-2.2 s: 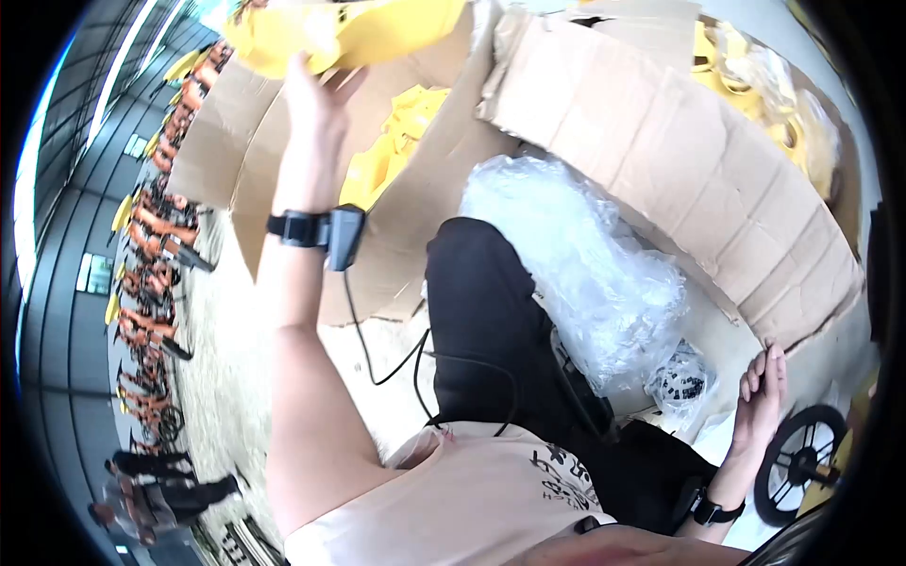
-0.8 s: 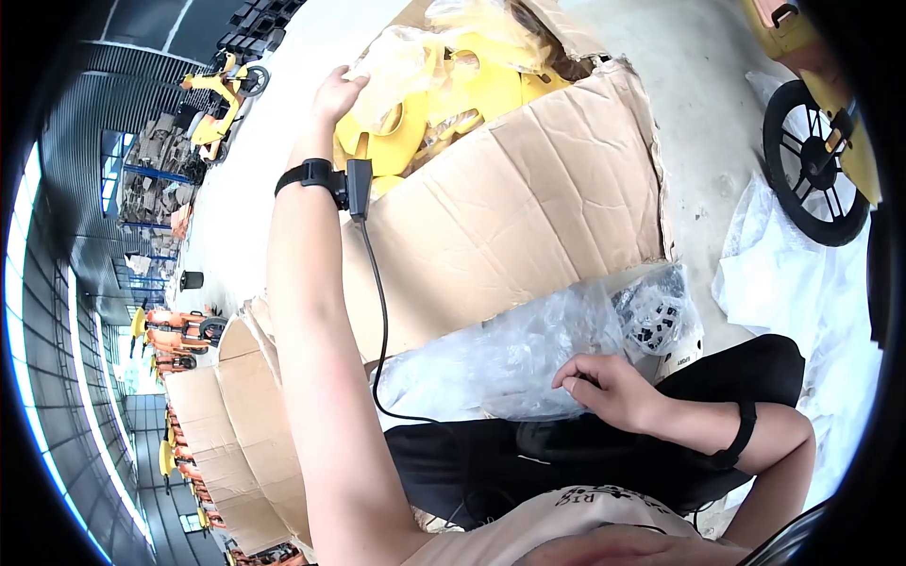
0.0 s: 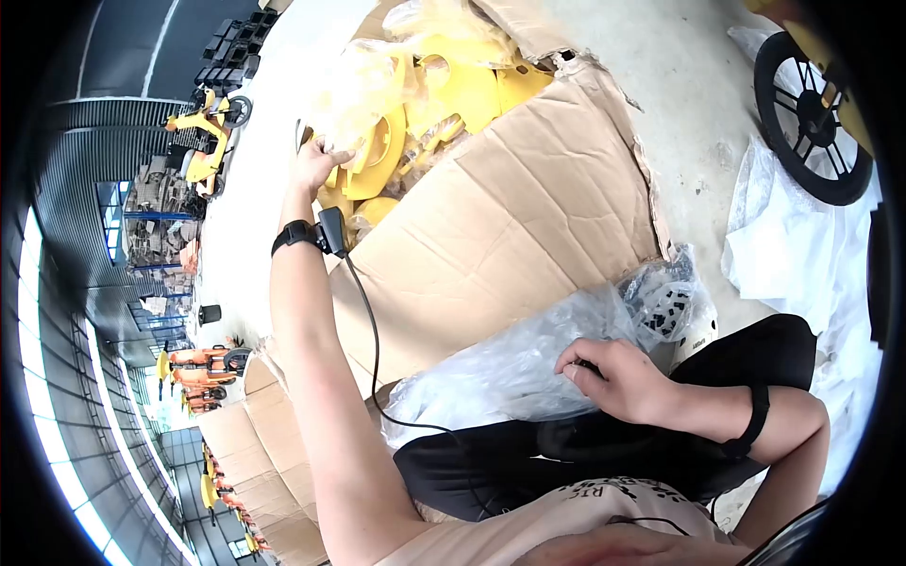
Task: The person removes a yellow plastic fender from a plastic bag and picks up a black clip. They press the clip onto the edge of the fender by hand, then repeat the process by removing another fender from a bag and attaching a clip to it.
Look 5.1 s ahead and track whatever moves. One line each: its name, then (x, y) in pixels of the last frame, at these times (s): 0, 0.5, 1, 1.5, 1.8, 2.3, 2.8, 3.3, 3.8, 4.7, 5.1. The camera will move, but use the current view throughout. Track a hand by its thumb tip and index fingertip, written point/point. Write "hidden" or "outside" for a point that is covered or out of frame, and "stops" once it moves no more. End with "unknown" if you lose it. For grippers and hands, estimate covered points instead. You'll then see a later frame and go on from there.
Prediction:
yellow plastic fender: (361, 93) (237, 118) (453, 320) (529, 359) (576, 409) (438, 467) (484, 425) (484, 425) (484, 425) (514, 368) (527, 430)
clear plastic bag: (354, 92) (238, 116) (443, 445) (481, 444) (508, 482) (445, 498) (316, 456) (409, 532) (393, 432) (467, 419) hidden
left hand: (349, 148)/(339, 145) (154, 172)/(156, 191) (457, 514)/(421, 540) (519, 480)/(514, 480) (527, 500)/(517, 499) (410, 512)/(394, 509) (158, 530)/(141, 526) (420, 491)/(412, 461) (412, 403)/(416, 385) (497, 339)/(486, 330) (488, 374)/(484, 363)
right hand: (574, 370)/(567, 365) (583, 375)/(576, 372) (621, 363)/(593, 379) (555, 433)/(549, 404) (550, 391)/(557, 377) (585, 336)/(598, 329) (561, 373)/(575, 356) (443, 456)/(440, 423) (575, 417)/(574, 406) (598, 395)/(601, 391) (597, 355)/(598, 343)

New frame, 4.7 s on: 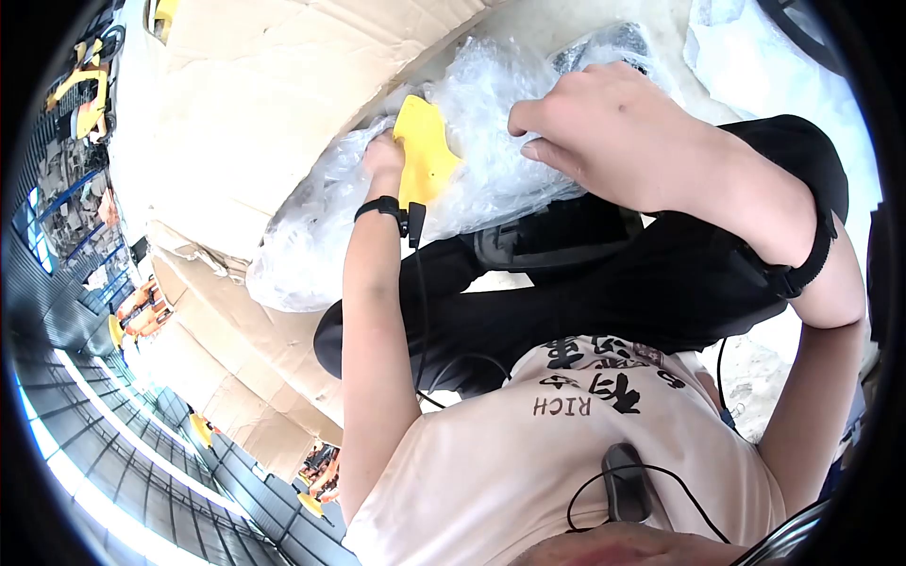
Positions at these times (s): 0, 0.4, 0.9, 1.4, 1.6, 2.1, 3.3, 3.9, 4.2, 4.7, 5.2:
yellow plastic fender: (423, 150) (413, 177) (316, 321) (253, 470) (260, 395) (358, 217) (270, 433) (265, 386) (276, 371) (241, 367) (208, 371)
left hand: (405, 135)/(391, 128) (381, 155)/(371, 140) (311, 205)/(289, 193) (337, 172)/(319, 144) (392, 195)/(364, 149) (299, 231)/(270, 189) (303, 177)/(405, 124) (371, 235)/(415, 157) (361, 201)/(413, 160) (379, 243)/(402, 118) (398, 222)/(377, 116)
right hand: (548, 136)/(553, 132) (533, 62)/(532, 56) (476, 128)/(492, 132) (521, 117)/(525, 88) (521, 112)/(526, 111) (539, 92)/(529, 74) (525, 50)/(496, 59) (501, 42)/(468, 73) (511, 28)/(472, 63) (517, 25)/(458, 26) (538, 30)/(500, 36)

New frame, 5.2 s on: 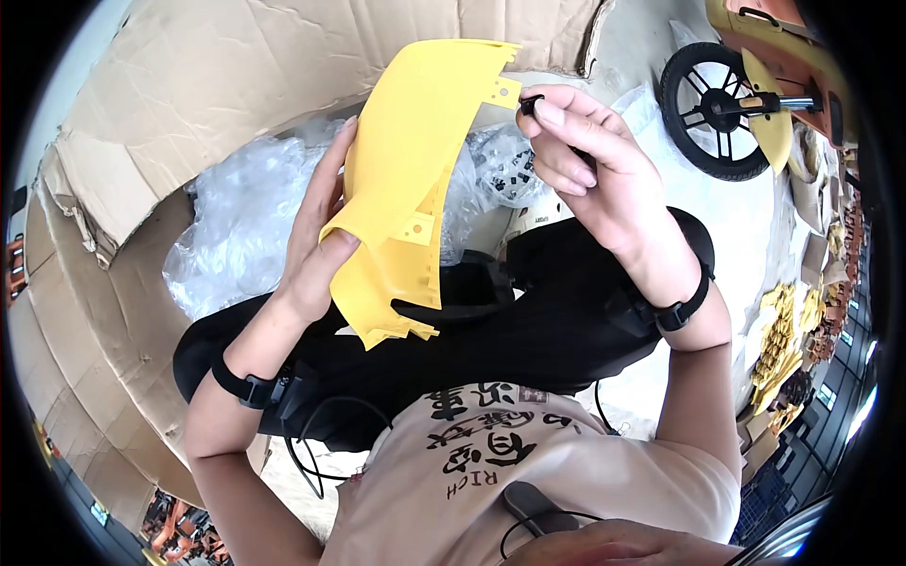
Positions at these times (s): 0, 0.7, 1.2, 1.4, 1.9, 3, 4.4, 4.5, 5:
yellow plastic fender: (408, 177) (417, 175) (427, 176) (425, 178) (418, 194) (362, 186) (384, 184) stops
black clip: (529, 105) (535, 109) (518, 124) (512, 130) (502, 100) hidden hidden hidden hidden
black clip: hidden hidden hidden hidden hidden (488, 158) (452, 212) (455, 216) (451, 221)
left hand: (365, 216)/(351, 120) (377, 227)/(350, 122) (377, 242)/(383, 131) (374, 240)/(381, 130) (375, 245)/(374, 137) (343, 217)/(319, 115) (357, 221)/(321, 120) (360, 220)/(323, 118) (363, 220)/(333, 120)
right hand: (555, 104)/(524, 97) (563, 107)/(532, 110) (535, 126)/(515, 123) (530, 121)/(510, 131) (532, 110)/(500, 115) (495, 143)/(461, 127) (472, 203)/(448, 212) (471, 205)/(450, 217) (469, 212)/(445, 221)

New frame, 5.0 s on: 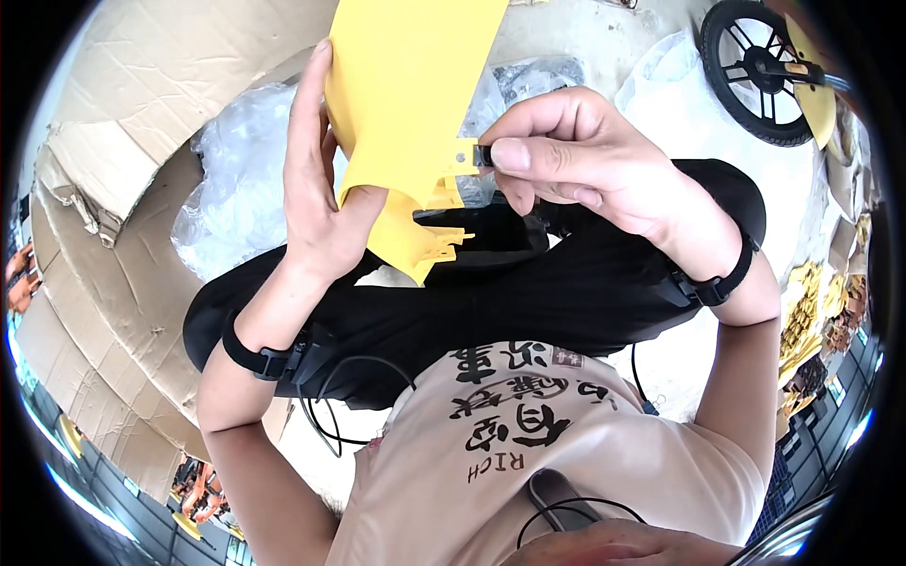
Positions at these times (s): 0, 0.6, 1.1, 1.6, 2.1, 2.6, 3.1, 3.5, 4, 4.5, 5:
yellow plastic fender: (406, 113) (431, 130) (434, 137) (446, 141) (369, 144) (364, 137) (409, 182) (396, 191) (396, 193) (412, 203) (420, 213)
black clip: hidden (549, 23) (552, 24) (555, 25) (525, 26) (497, 29) (473, 32) hidden hidden hidden hidden
black clip: (483, 156) (484, 169) (474, 161) (473, 180) (406, 103) (399, 87) (439, 105) (405, 47) (403, 42) (423, 68) (440, 74)
black clip: hidden hidden hidden hidden (505, 126) (489, 124) (499, 114) (477, 141) (471, 155) (452, 181) (441, 207)
left hand: (375, 159)/(329, 44) (378, 167)/(386, 53) (399, 163)/(383, 51) (435, 179)/(395, 62) (360, 138)/(298, 42) (354, 132)/(295, 42) (385, 158)/(380, 100) (357, 131)/(384, 138) (348, 121)/(379, 127) (365, 129)/(399, 140) (377, 137)/(413, 151)
right hand: (506, 144)/(475, 156) (501, 165)/(481, 173) (498, 159)/(476, 180) (498, 187)/(470, 198) (518, 100)/(478, 97) (504, 114)/(458, 90) (514, 88)/(477, 118) (492, 138)/(456, 127) (486, 156)/(455, 146) (467, 176)/(457, 177) (456, 204)/(448, 199)

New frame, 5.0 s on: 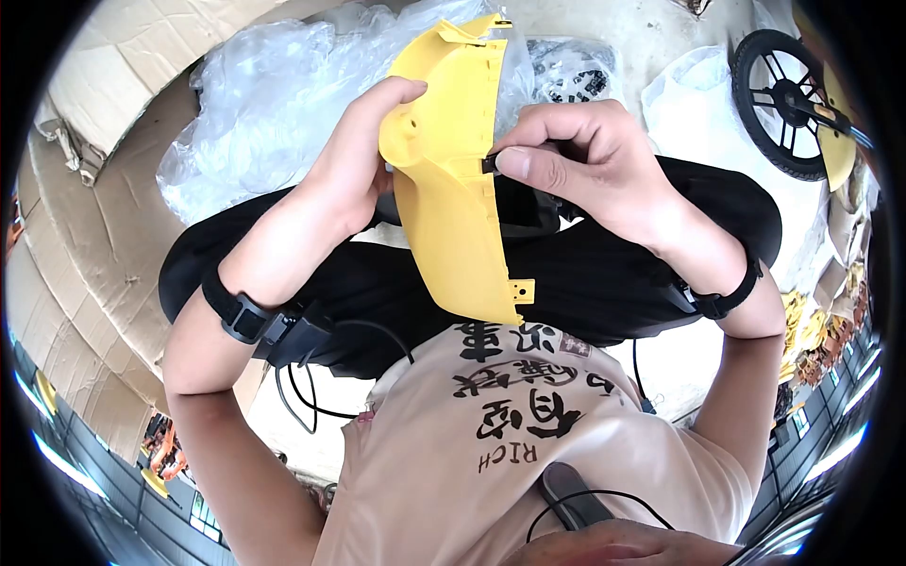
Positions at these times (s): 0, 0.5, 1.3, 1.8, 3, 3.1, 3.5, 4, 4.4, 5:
yellow plastic fender: (450, 170) (438, 167) (430, 154) (425, 135) (401, 115) (401, 113) (396, 119) (397, 115) (423, 124) (442, 167)
black clip: (501, 24) (478, 23) hidden hidden hidden hidden hidden hidden hidden hidden
black clip: (490, 164) (469, 162) (443, 125) (424, 97) (389, 63) (389, 64) (402, 84) (394, 78) (387, 72) (470, 155)
black clip: hidden hidden (546, 94) (566, 72) (519, 156) (516, 158) (505, 173) (497, 173) (518, 176) (543, 274)
left hand: (420, 76)/(450, 101) (405, 79)/(443, 99) (378, 72)/(415, 85) (360, 45)/(400, 59) (321, 38)/(358, 39) (318, 39)/(356, 41) (323, 49)/(353, 52) (324, 49)/(357, 51) (336, 59)/(373, 57) (397, 71)/(441, 84)
right hand: (510, 164)/(496, 157) (482, 161)/(480, 161) (548, 93)/(493, 60) (575, 75)/(522, 62) (539, 151)/(525, 141) (535, 151)/(523, 143) (517, 165)/(514, 156) (514, 163)/(502, 147) (534, 147)/(497, 153) (503, 148)/(448, 141)

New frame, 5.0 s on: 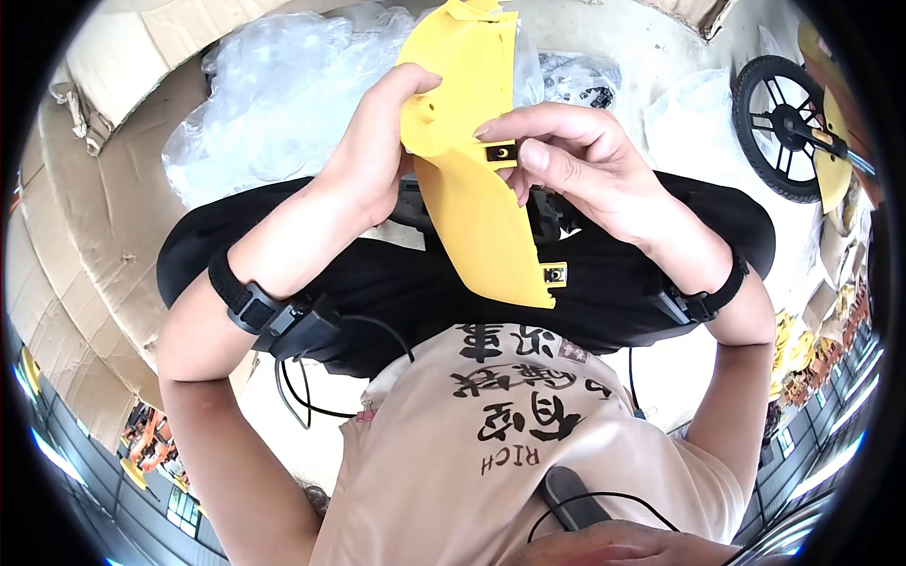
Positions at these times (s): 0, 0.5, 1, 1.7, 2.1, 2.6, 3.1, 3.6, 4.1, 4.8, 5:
yellow plastic fender: (467, 163) (459, 163) (399, 160) (57, 398) (120, 286) (117, 258) hidden hidden hidden hidden hidden
black clip: (501, 151) (487, 176) (364, 283) hidden hidden hidden hidden hidden hidden hidden hidden
black clip: (555, 275) (536, 293) hidden hidden hidden hidden hidden hidden hidden hidden hidden
left hand: (432, 66)/(467, 85) (427, 73)/(465, 85) (263, 107)/(359, 85) unknown
right hand: (535, 147)/(479, 137) (518, 158)/(472, 132) unknown

